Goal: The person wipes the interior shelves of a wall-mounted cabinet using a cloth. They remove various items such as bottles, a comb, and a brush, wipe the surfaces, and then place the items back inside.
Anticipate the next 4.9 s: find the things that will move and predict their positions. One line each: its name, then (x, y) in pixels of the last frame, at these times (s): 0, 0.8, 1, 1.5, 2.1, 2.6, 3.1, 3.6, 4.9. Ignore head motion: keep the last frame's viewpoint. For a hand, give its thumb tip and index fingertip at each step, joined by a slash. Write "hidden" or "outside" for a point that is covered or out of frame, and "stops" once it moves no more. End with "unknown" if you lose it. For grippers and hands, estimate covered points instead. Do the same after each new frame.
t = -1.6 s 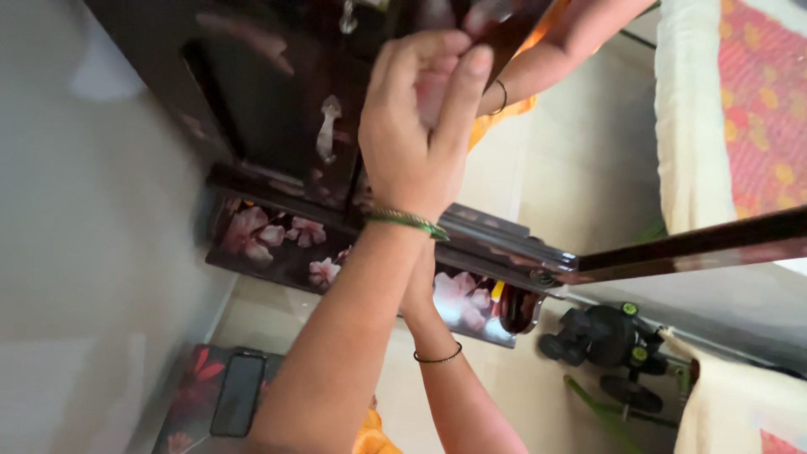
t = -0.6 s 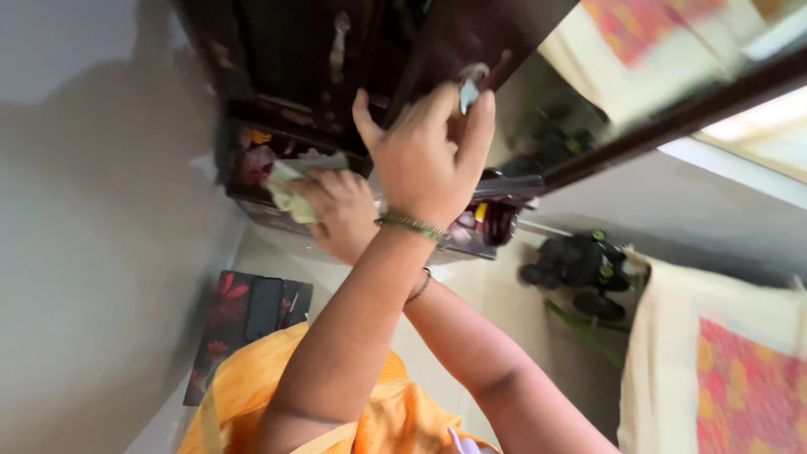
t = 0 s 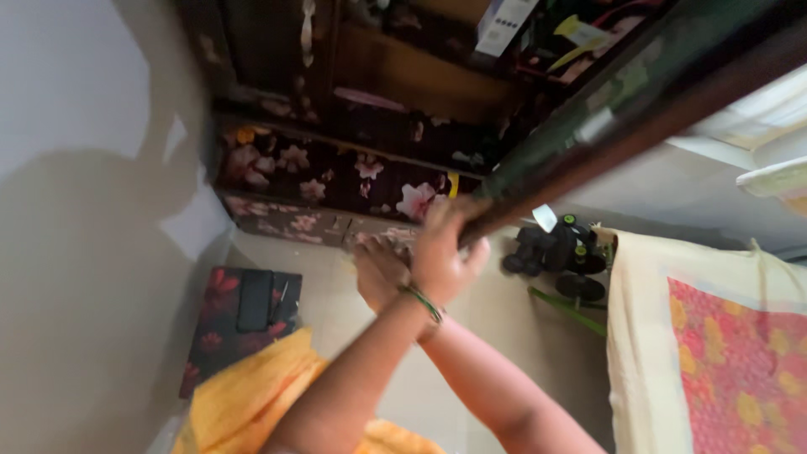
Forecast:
pale yellow cloth: (359, 252) (487, 310) (476, 302) (428, 212) (415, 154) (410, 140) (414, 148) (417, 148) (354, 129)
mirrored cabinet door: (630, 107) (669, 209) (657, 217) (610, 223) stops
pink comb: (369, 98) (369, 98) (369, 98) (369, 98) (365, 109) (353, 102) (375, 100) (384, 106) (326, 145)
left hand: (485, 231)/(484, 200) (664, 348)/(681, 289) (621, 338)/(619, 295) (408, 213)/(394, 207) (356, 102)/(353, 126) (357, 98)/(344, 123) (343, 97)/(346, 110) (349, 99)/(336, 117) (294, 181)/(298, 178)
right hand: (370, 265)/(352, 245) (496, 291)/(500, 276) (493, 295)/(503, 272) (435, 210)/(437, 189) (403, 153)/(421, 132) (395, 148)/(416, 127) (399, 152)/(416, 130) (399, 151)/(416, 129) (339, 138)/(338, 126)

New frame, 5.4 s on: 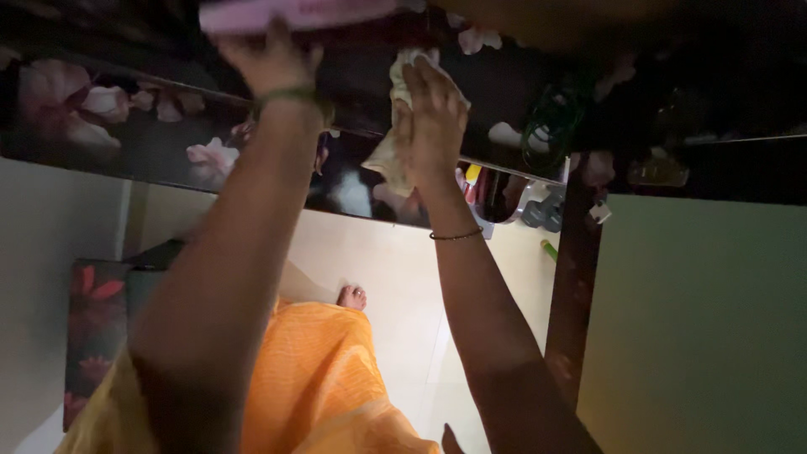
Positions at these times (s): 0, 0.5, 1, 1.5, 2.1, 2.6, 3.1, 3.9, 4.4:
pale yellow cloth: (410, 113) (412, 108) (426, 103) (423, 82) (432, 80) (435, 79) (452, 105) (520, 164) (366, 179)
pink comb: (300, 13) outside outside outside stops
bunch of green bangles: (552, 126) (552, 126) (552, 126) (552, 126) (584, 74) (536, 63) (524, 57) (399, 106) (303, 182)
left hand: (266, 16)/(227, 10) outside outside (543, 163)/(537, 108) (546, 98)/(547, 80) (525, 100)/(529, 76) (533, 20)/(509, 33) (394, 75)/(404, 96) (330, 205)/(328, 201)
right hand: (399, 99)/(406, 67) (399, 103)/(409, 66) (400, 97)/(416, 62) (400, 87)/(417, 52) (406, 85)/(425, 48) (409, 87)/(429, 51) (408, 120)/(419, 97) (530, 146)/(543, 138) (352, 198)/(343, 189)

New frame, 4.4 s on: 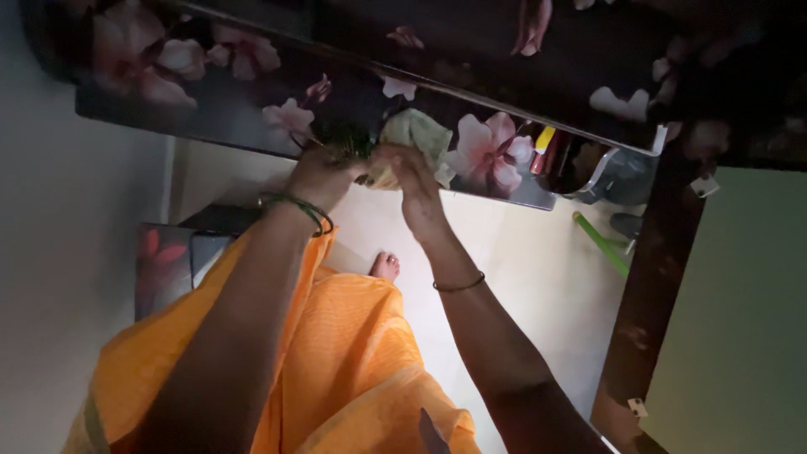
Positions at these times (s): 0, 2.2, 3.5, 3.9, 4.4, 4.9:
pale yellow cloth: (414, 141) (401, 144) outside outside outside outside
left hand: (373, 168)/(369, 164) (545, 157)/(532, 96) (366, 97)/(352, 73) (399, 65)/(387, 35) (492, 145)/(481, 107) (512, 195)/(504, 159)

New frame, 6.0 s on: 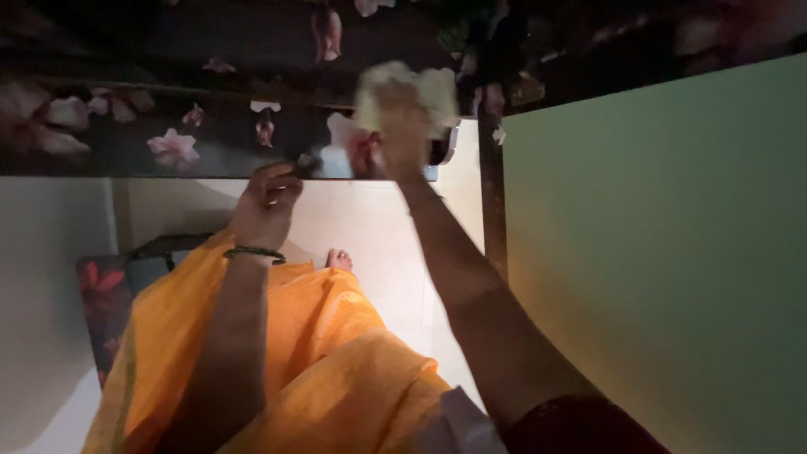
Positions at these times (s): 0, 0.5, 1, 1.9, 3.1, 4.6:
pale yellow cloth: (403, 98) (290, 152) (430, 240) (459, 333) outside hidden
mirrored cabinet door: (662, 221) (662, 221) (662, 221) (662, 221) outside outside
left hand: (293, 188)/(283, 172) (284, 221)/(272, 208) (334, 230)/(327, 223) (438, 321)/(433, 295) (43, 258)/(47, 195) outside
right hand: (383, 123)/(379, 99) (295, 173)/(284, 153) (430, 250)/(424, 236) (482, 318)/(501, 303) (172, 341)/(185, 272) unknown

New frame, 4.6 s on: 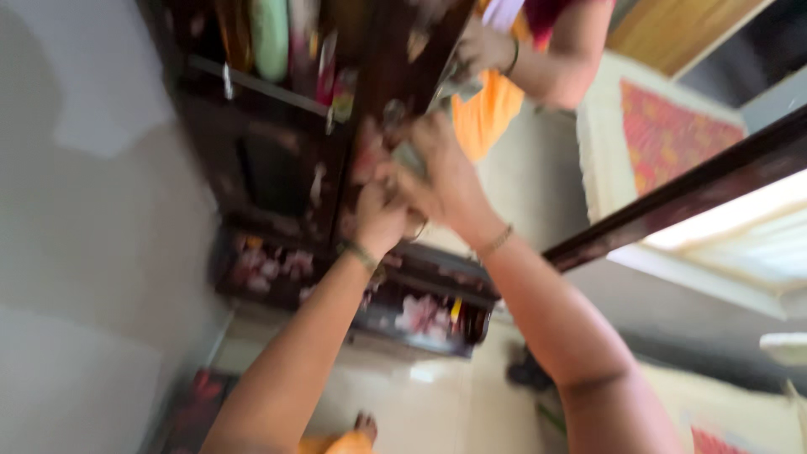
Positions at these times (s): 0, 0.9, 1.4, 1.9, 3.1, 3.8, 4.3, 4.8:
pale yellow cloth: (416, 151) hidden hidden (662, 235) (345, 337) (514, 357) (314, 318) (179, 150)
mirrored cabinet door: (586, 126) (593, 132) (558, 189) (529, 235) (365, 98) stops
left hand: (422, 175)/(411, 154) outside unknown

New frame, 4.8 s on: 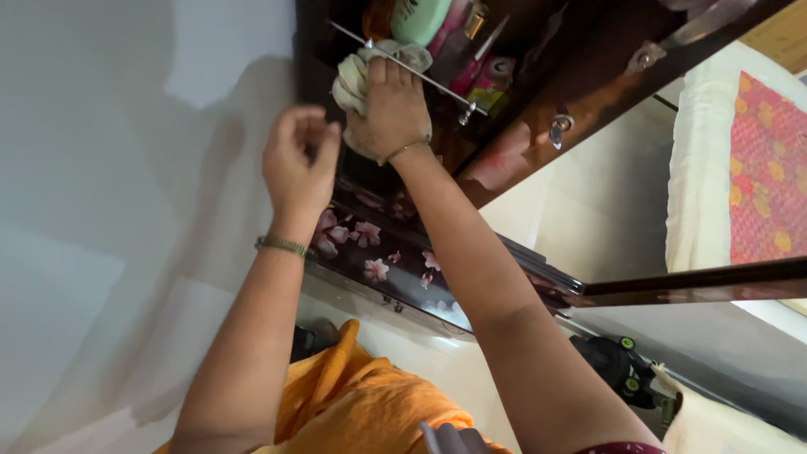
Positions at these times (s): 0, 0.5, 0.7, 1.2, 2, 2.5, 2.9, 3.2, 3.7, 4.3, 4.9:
pale yellow cloth: (366, 82) (354, 149) (365, 163) (300, 71) (312, 72) (353, 112) (360, 155) (363, 151) (363, 158) (371, 149) (365, 70)
amber bottle with gold cap: (378, 18) (338, 1) (323, 10) outside outside outside outside outside stops
mint green bottle: (420, 18) (420, 18) (420, 18) (420, 18) (420, 18) (420, 18) (420, 18) outside outside outside outside
white and pink talc bottle: (451, 25) (451, 25) (451, 25) (451, 25) (451, 25) (451, 25) (451, 25) (451, 25) (451, 25) outside outside
small gold-capped perfume bottle: (462, 44) (462, 44) (462, 44) (462, 44) (462, 44) (462, 44) (462, 44) (462, 44) (462, 44) (462, 44) (459, 23)
small pink tube: (477, 61) (477, 61) (477, 61) (477, 61) (477, 61) (477, 61) (477, 61) (477, 61) (477, 61) (477, 61) (462, 8)
left hand: (333, 127)/(321, 117) (346, 31)/outside (327, 53)/outside outside (261, 2)/outside outside outside (373, 8)/outside outside outside (440, 8)/outside
right hand: (358, 118)/(378, 67) (365, 155)/(355, 112) (364, 156)/(364, 122) (276, 48)/(289, 30) (300, 103)/(286, 74) (360, 119)/(344, 95) (356, 129)/(348, 103) (358, 126)/(346, 93) (357, 132)/(351, 107) (362, 122)/(357, 96) (364, 112)/(368, 86)

